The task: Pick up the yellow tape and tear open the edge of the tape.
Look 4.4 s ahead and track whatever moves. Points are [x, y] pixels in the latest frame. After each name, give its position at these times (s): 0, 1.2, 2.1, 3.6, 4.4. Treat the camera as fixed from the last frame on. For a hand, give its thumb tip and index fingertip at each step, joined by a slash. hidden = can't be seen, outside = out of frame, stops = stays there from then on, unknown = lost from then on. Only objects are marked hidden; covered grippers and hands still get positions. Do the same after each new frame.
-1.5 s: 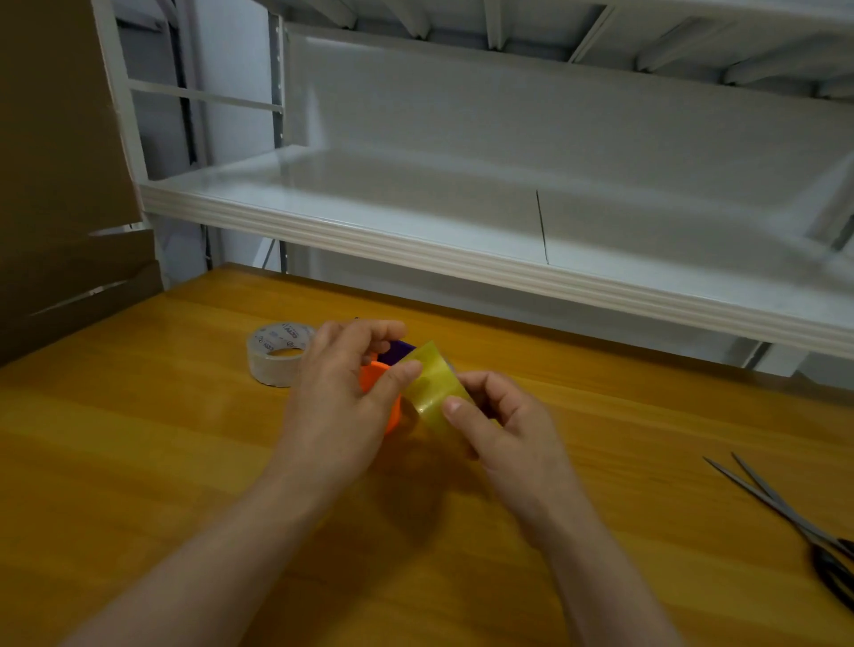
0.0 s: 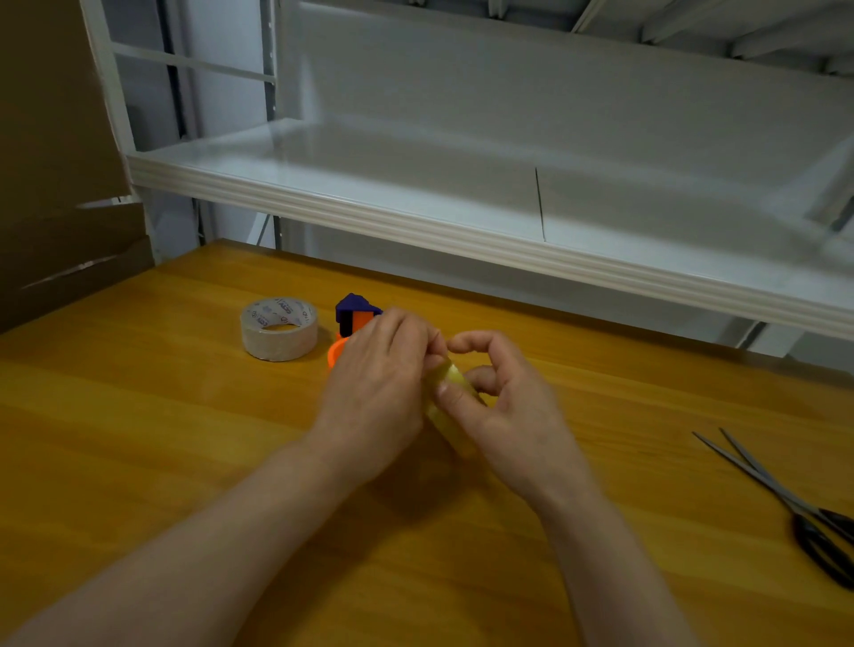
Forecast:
yellow tape roll: [454, 407] [470, 396] [458, 390] [460, 391] [453, 400]
left hand: [428, 350]/[429, 354] [494, 410]/[458, 334] [475, 381]/[458, 335] [467, 380]/[467, 341] [461, 376]/[453, 349]
right hand: [433, 377]/[444, 345] [477, 356]/[477, 355] [470, 354]/[476, 361] [479, 351]/[474, 359] [500, 336]/[495, 331]

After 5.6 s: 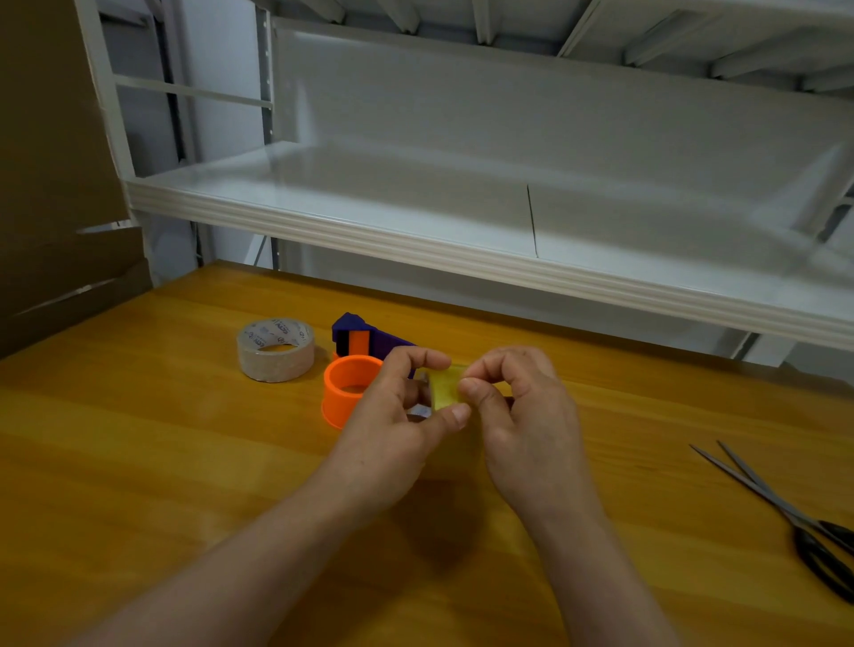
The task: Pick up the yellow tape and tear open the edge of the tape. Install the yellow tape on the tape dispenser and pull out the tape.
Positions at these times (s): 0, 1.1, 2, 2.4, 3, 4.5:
yellow tape roll: [454, 416] [443, 425] [280, 334] [298, 344] [339, 363] [369, 376]
orange and blue tape dispenser: [360, 364] [360, 364] [360, 364] [368, 371] [437, 348] [432, 360]
left hand: [473, 409]/[456, 362] [452, 391]/[440, 373] [253, 280]/[239, 278] [278, 289]/[265, 293] [331, 308]/[323, 312] [357, 325]/[353, 328]
right hand: [468, 381]/[465, 386] [459, 370]/[453, 375] [432, 334]/[429, 320] [410, 358]/[405, 351] [457, 380]/[468, 355] [434, 371]/[452, 367]

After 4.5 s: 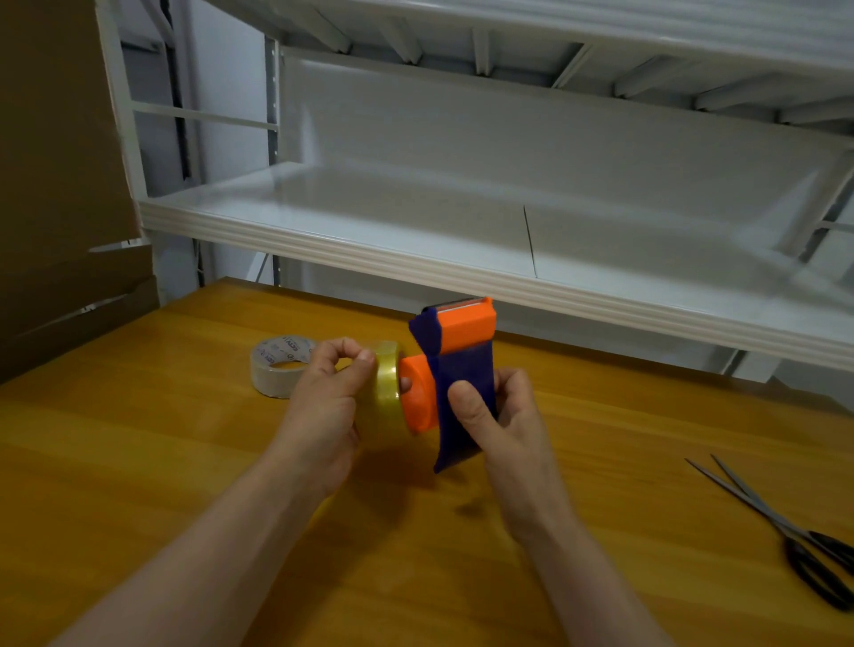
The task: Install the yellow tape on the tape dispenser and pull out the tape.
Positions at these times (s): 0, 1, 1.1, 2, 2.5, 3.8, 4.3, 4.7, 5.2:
yellow tape roll: [384, 394] [407, 381] [409, 383] [408, 413] [388, 403] [395, 421] [404, 366] [419, 366] [423, 369]
orange and blue tape dispenser: [451, 380] [447, 420] [450, 422] [429, 453] [402, 444] [428, 412] [433, 396] [433, 404] [436, 419]
left hand: [373, 345]/[369, 348] [396, 352]/[387, 351] [398, 355]/[389, 353] [404, 386]/[405, 383] [382, 372]/[379, 374] [395, 366]/[406, 363] [407, 363]/[395, 338] [414, 387]/[411, 351] [415, 398]/[418, 353]
right hand: [450, 389]/[462, 384] [467, 398]/[488, 444] [467, 397]/[493, 445] [446, 400]/[455, 409] [441, 438]/[420, 380] [441, 419]/[432, 374] [442, 440]/[446, 357] [443, 452]/[450, 361] [463, 442]/[450, 367]

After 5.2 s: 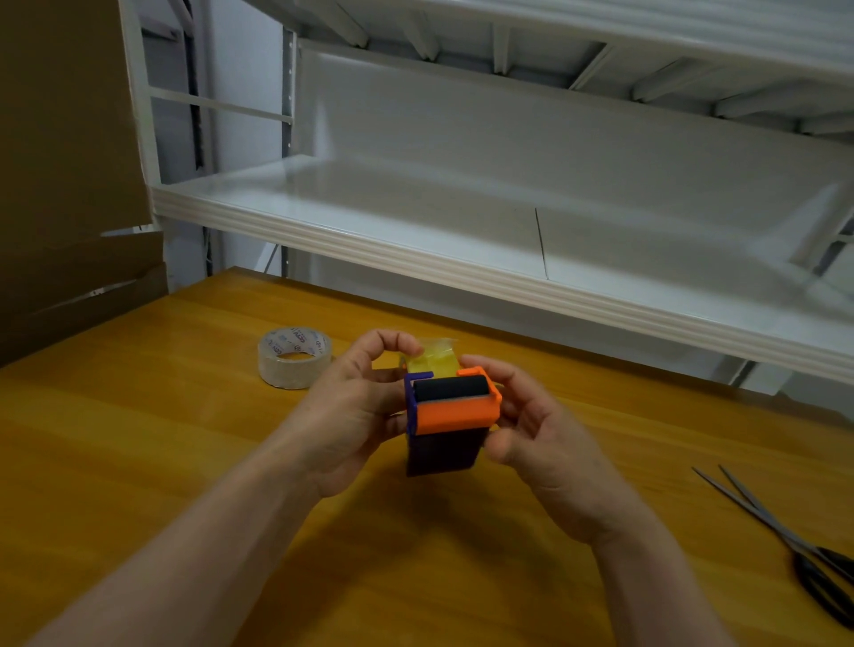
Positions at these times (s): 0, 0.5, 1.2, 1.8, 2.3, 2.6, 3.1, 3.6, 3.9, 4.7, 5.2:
yellow tape roll: [434, 364] [470, 417] [483, 402] [496, 396] [495, 394] [495, 390] [491, 389] [486, 387] [487, 387] [484, 387] [483, 379]
orange and blue tape dispenser: [450, 414] [470, 470] [483, 453] [488, 438] [487, 441] [488, 440] [484, 435] [479, 434] [480, 435] stops
left hand: [425, 393]/[430, 348] [456, 436]/[471, 395] [455, 365]/[479, 401] [502, 487]/[508, 421] [495, 489]/[502, 419] [493, 487]/[503, 419] [495, 485]/[502, 424] [490, 486]/[500, 431] [481, 490]/[497, 435] [480, 491]/[505, 433] [482, 486]/[508, 433]
right hand: [474, 439]/[461, 364] [482, 402]/[480, 374] [499, 380]/[500, 386] [514, 376]/[515, 384] [515, 380]/[511, 386] [521, 376]/[520, 380] [506, 387]/[517, 386] [503, 393]/[510, 393] [511, 387]/[520, 387] [517, 375]/[524, 381] [517, 373]/[524, 381]

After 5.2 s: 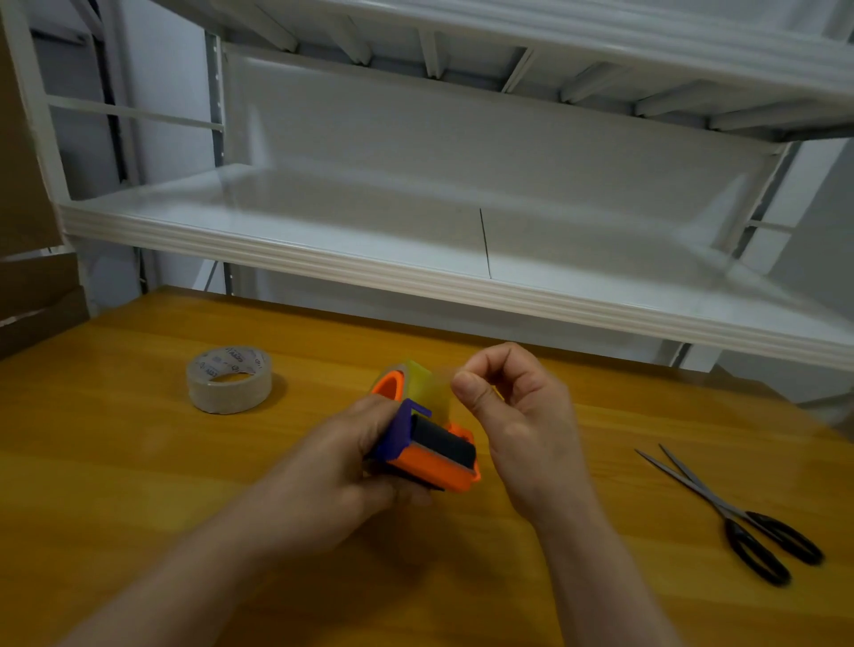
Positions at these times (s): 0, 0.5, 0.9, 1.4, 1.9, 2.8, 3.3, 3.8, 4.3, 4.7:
yellow tape roll: [418, 387] [412, 383] [396, 376] [387, 374] [404, 375] [412, 373] [405, 371] [400, 367] [403, 368] [390, 362]
orange and blue tape dispenser: [424, 442] [415, 430] [410, 431] [404, 425] [411, 422] [404, 415] [404, 414] [405, 414] [408, 416] [402, 412]
left hand: [424, 496]/[446, 439] [426, 486]/[432, 419] [417, 483]/[427, 433] [423, 474]/[424, 426] [421, 478]/[430, 417] [413, 475]/[418, 420] [414, 469]/[421, 414] [412, 472]/[419, 416] [416, 477]/[423, 417] [420, 464]/[419, 415]
right hand: [452, 377]/[457, 385] [445, 376]/[450, 384] [445, 374]/[449, 382] [438, 383]/[441, 386] [443, 383]/[445, 380] [446, 386]/[443, 387] [450, 378]/[432, 366] [451, 383]/[431, 381] [447, 383]/[427, 376] [443, 389]/[421, 385]

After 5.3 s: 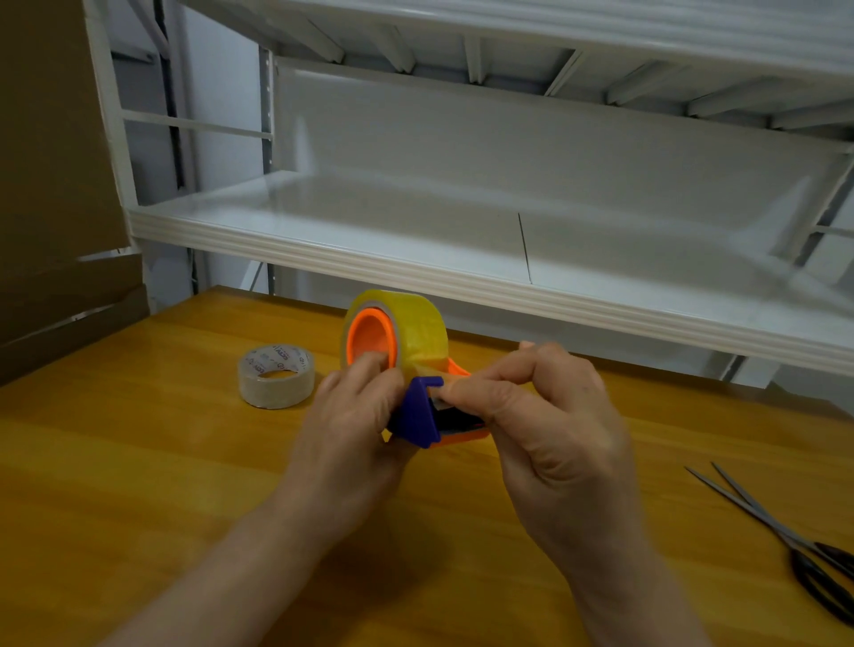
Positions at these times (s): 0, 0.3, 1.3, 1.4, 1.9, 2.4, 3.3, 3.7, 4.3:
yellow tape roll: [396, 339] [370, 318] [355, 304] [358, 306] [376, 312] [404, 333] [402, 338] [393, 330] [397, 340]
orange and blue tape dispenser: [422, 396] [405, 384] [395, 379] [397, 379] [409, 381] [425, 387] [428, 386] [424, 388] [420, 393]
left hand: [417, 434]/[417, 405] [394, 413]/[386, 395] [383, 389]/[372, 386] [382, 389]/[373, 386] [394, 412]/[394, 397] [449, 424]/[439, 381] [453, 439]/[397, 390] [413, 429]/[404, 401] [436, 432]/[427, 391]
right hand: [482, 396]/[457, 378] [465, 400]/[443, 379] [446, 403]/[426, 380] [446, 401]/[426, 380] [482, 387]/[459, 363] [494, 388]/[466, 362] [503, 383]/[478, 358] [496, 378]/[465, 363] [488, 396]/[463, 374]

